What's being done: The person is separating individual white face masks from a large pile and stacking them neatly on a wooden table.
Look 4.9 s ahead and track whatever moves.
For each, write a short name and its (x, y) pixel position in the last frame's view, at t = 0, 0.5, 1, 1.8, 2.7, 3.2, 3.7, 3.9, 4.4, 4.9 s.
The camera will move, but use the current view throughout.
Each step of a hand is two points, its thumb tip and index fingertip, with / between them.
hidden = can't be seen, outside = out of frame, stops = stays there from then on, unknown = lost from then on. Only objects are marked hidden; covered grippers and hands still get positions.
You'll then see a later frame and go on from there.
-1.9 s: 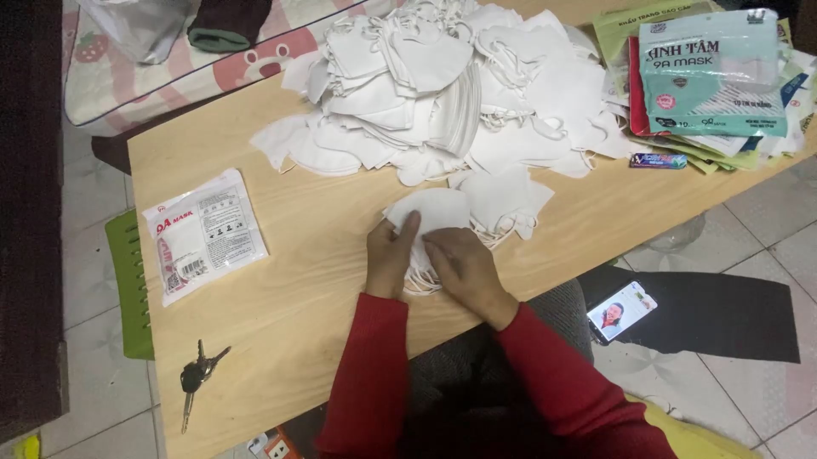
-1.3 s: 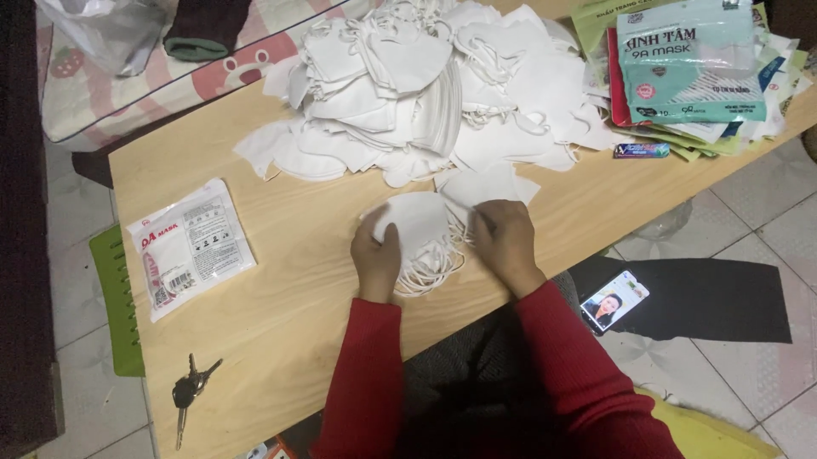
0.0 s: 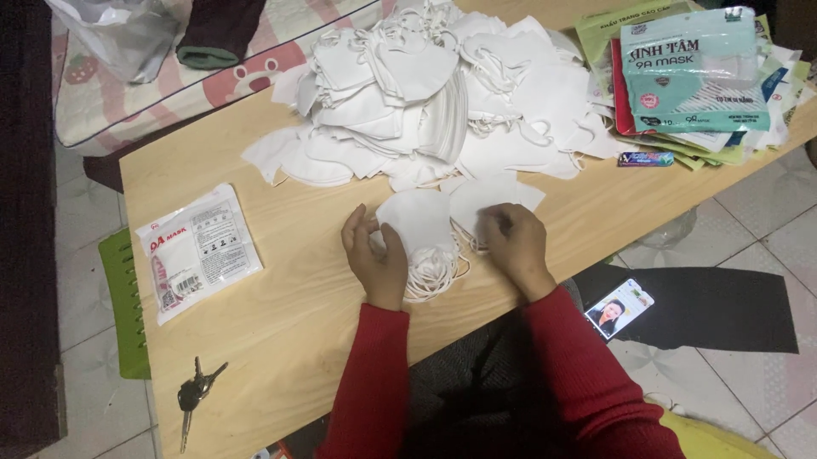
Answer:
stack of white face masks: (417, 233) (419, 231) (424, 235) (423, 233) (425, 236) (427, 238) (437, 234) (437, 229) (449, 229) (436, 235)
white face mask: (495, 198) (496, 198) (427, 216) (421, 221) hidden hidden hidden hidden hidden hidden
white face mask: hidden hidden (500, 203) (480, 192) (420, 225) hidden hidden hidden hidden hidden
white face mask: hidden hidden hidden hidden (499, 199) (447, 212) (429, 220) (427, 217) (432, 218) hidden
white face mask: hidden hidden hidden hidden hidden (495, 196) (486, 185) (485, 193) (478, 199) (406, 227)
left hand: (384, 226)/(383, 225) (396, 229)/(368, 201) (410, 223)/(409, 222) (396, 231)/(399, 214) (392, 225)/(393, 230) (397, 224)/(399, 221) (405, 230)/(402, 205) (405, 227)/(405, 213) (392, 211)/(414, 216) (369, 209)/(391, 207)
right hand: (490, 222)/(486, 213) (490, 223)/(490, 218) (426, 256)/(424, 247) (504, 208)/(500, 203) (488, 232)/(486, 215) (457, 239)/(454, 224) (481, 222)/(482, 202) (487, 224)/(485, 211) (487, 218)/(481, 209) (457, 238)/(446, 231)

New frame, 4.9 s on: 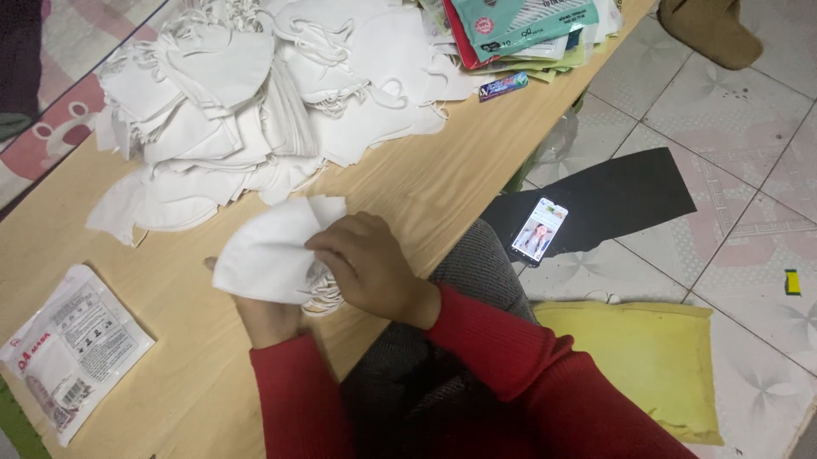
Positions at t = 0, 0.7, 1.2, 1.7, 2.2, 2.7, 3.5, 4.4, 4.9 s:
stack of white face masks: (310, 249) (303, 238) (362, 174) (370, 177) stops
white face mask: (268, 255) (193, 267) (285, 245) (311, 250) (318, 248) (316, 251) hidden hidden hidden
white face mask: hidden hidden hidden hidden (369, 164) (364, 177) (319, 247) hidden hidden
white face mask: hidden hidden hidden hidden hidden hidden (372, 173) (316, 236) (321, 249)
left hand: (228, 246)/(267, 229) (166, 291)/(170, 268) (264, 268)/(260, 264) (295, 258)/(270, 236) (299, 259)/(290, 242) (289, 256)/(287, 243) (297, 259)/(284, 238) (274, 251)/(291, 251) (285, 258)/(291, 248)
right hand: (320, 251)/(307, 247) (299, 315)/(277, 256) (355, 230)/(348, 194) (380, 206)/(378, 194) (360, 206)/(362, 198) (362, 199)/(362, 195) (377, 228)/(371, 203) (315, 289)/(309, 283) (349, 247)/(355, 211)

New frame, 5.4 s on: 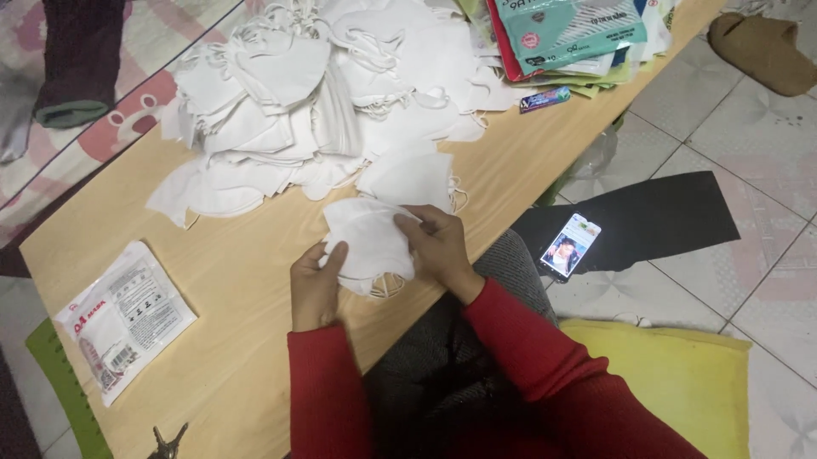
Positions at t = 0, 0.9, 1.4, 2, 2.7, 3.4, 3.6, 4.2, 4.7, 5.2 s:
white face mask: (368, 238) (348, 266) (356, 248) (340, 242) hidden hidden hidden hidden hidden hidden
white face mask: hidden hidden hidden (409, 182) (343, 239) (338, 238) hidden hidden hidden hidden
white face mask: hidden hidden hidden hidden hidden (403, 174) (395, 183) (339, 239) hidden hidden
white face mask: hidden hidden hidden hidden hidden hidden hidden hidden (394, 175) (339, 237)
left hand: (338, 247)/(339, 245) (307, 252)/(305, 260) (337, 251)/(330, 227) (327, 258)/(330, 243) (291, 241)/(319, 238) (318, 257)/(317, 242) (314, 249)/(315, 240) (319, 253)/(299, 230) (315, 245)/(316, 238) (316, 248)/(320, 241)
right hand: (398, 218)/(397, 211) (372, 237)/(375, 226) (371, 215)/(374, 202) (410, 218)/(408, 213) (362, 258)/(357, 254) (404, 213)/(404, 201) (405, 202)/(403, 194) (379, 229)/(377, 216) (397, 209)/(396, 201) (374, 244)/(368, 228)

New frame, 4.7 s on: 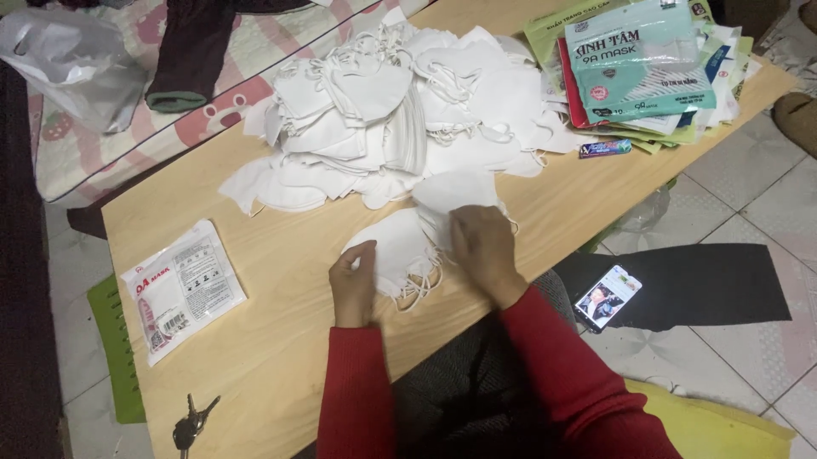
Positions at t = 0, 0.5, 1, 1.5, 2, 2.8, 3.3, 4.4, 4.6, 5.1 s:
white face mask: (454, 194) (392, 243) hidden hidden hidden hidden hidden hidden hidden hidden
white face mask: hidden hidden (459, 194) (393, 238) (395, 245) hidden hidden hidden hidden hidden
white face mask: hidden hidden hidden hidden hidden hidden (470, 200) (397, 237) hidden hidden
white face mask: hidden hidden hidden hidden hidden hidden hidden (469, 200) (455, 207) (396, 238)
left hand: (370, 246)/(372, 241) (371, 249)/(374, 244) (359, 246)/(354, 233) (373, 252)/(326, 227) (378, 259)/(376, 239) (370, 252)/(371, 246) (365, 259)/(370, 231) (370, 242)/(370, 238) (373, 250)/(372, 235) (380, 253)/(336, 224)
right hand: (453, 225)/(452, 218) (427, 253)/(423, 238) (454, 225)/(450, 215) (403, 275)/(394, 264) (463, 237)/(459, 228) (438, 250)/(434, 240) (479, 224)/(474, 219) (469, 235)/(465, 228) (453, 240)/(450, 229) (433, 252)/(428, 240)

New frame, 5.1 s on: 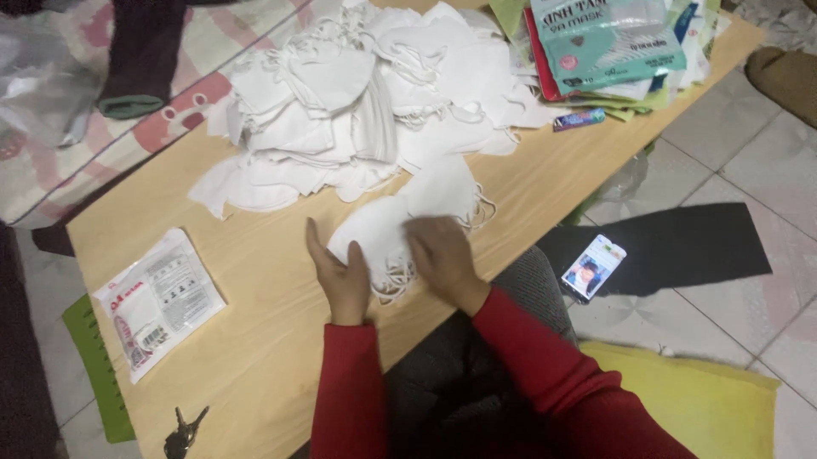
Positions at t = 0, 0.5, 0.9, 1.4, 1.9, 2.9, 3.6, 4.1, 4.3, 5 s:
stack of white face masks: (374, 240) (380, 238) (379, 239) (373, 254) (368, 255) (382, 244) (383, 243) (374, 240) (379, 242) (382, 240)
white face mask: hidden (439, 183) (438, 182) (411, 218) (367, 237) (378, 234) hidden hidden hidden hidden
white face mask: hidden hidden hidden hidden (445, 187) (453, 180) (379, 232) hidden hidden hidden
white face mask: hidden hidden hidden hidden hidden hidden (445, 188) (444, 191) (428, 196) (377, 228)
left hand: (356, 247)/(306, 221) (354, 248)/(350, 227) (354, 248)/(349, 227) (330, 232)/(355, 229) (299, 240)/(341, 219) (353, 249)/(351, 234) (353, 239)/(347, 231) (345, 244)/(328, 227) (351, 247)/(327, 223) (350, 238)/(350, 233)
right hand: (410, 240)/(404, 228) (430, 225)/(428, 209) (442, 215)/(438, 207) (403, 244)/(400, 239) (385, 254)/(382, 248) (458, 200)/(458, 195) (420, 233)/(416, 224) (463, 205)/(467, 196) (443, 212)/(443, 209) (432, 236)/(433, 211)

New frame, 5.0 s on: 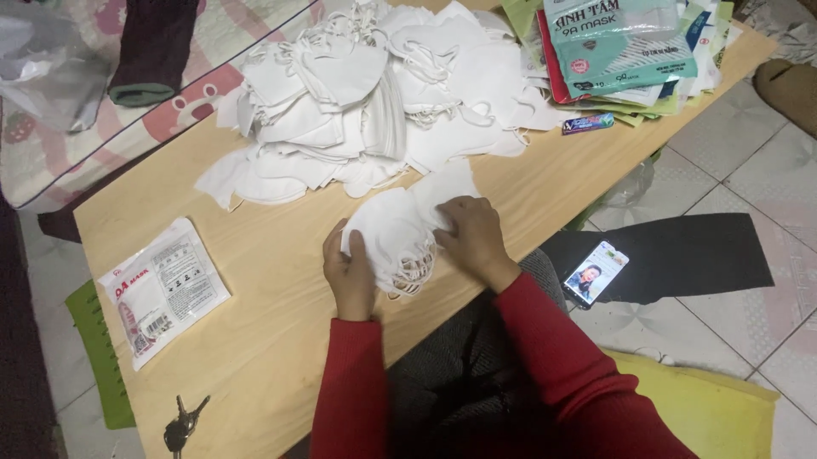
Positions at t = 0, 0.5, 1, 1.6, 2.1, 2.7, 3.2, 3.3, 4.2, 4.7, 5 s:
stack of white face masks: (389, 236) (385, 231) (378, 237) (387, 238) (379, 244) (404, 214) (449, 184) (447, 184) (438, 175) stops
white face mask: (447, 187) (456, 174) (376, 224) hidden hidden hidden hidden hidden hidden hidden hidden
white face mask: hidden (436, 199) (436, 199) (444, 199) (377, 223) (305, 231) (379, 235) (381, 235) hidden hidden hidden
white face mask: hidden hidden hidden hidden hidden hidden hidden (448, 176) (384, 235) (381, 243) (383, 246)
left hand: (358, 232)/(357, 228) (348, 239)/(343, 225) (356, 242)/(335, 227) (360, 240)/(358, 225) (331, 239)/(354, 224) (287, 237)/(278, 238) (368, 244)/(310, 221) (367, 248)/(344, 220) (365, 247)/(351, 230) (364, 255)/(364, 236) (364, 254)/(365, 237)
right hand: (438, 235)/(440, 210) (462, 199)/(464, 192) (388, 261)/(384, 247) (465, 218)/(461, 209) (406, 231)/(398, 224) (392, 262)/(388, 226) (451, 212)/(458, 184) (453, 210)/(460, 188) (426, 239)/(420, 227) (463, 212)/(457, 204) (464, 196)/(475, 197)

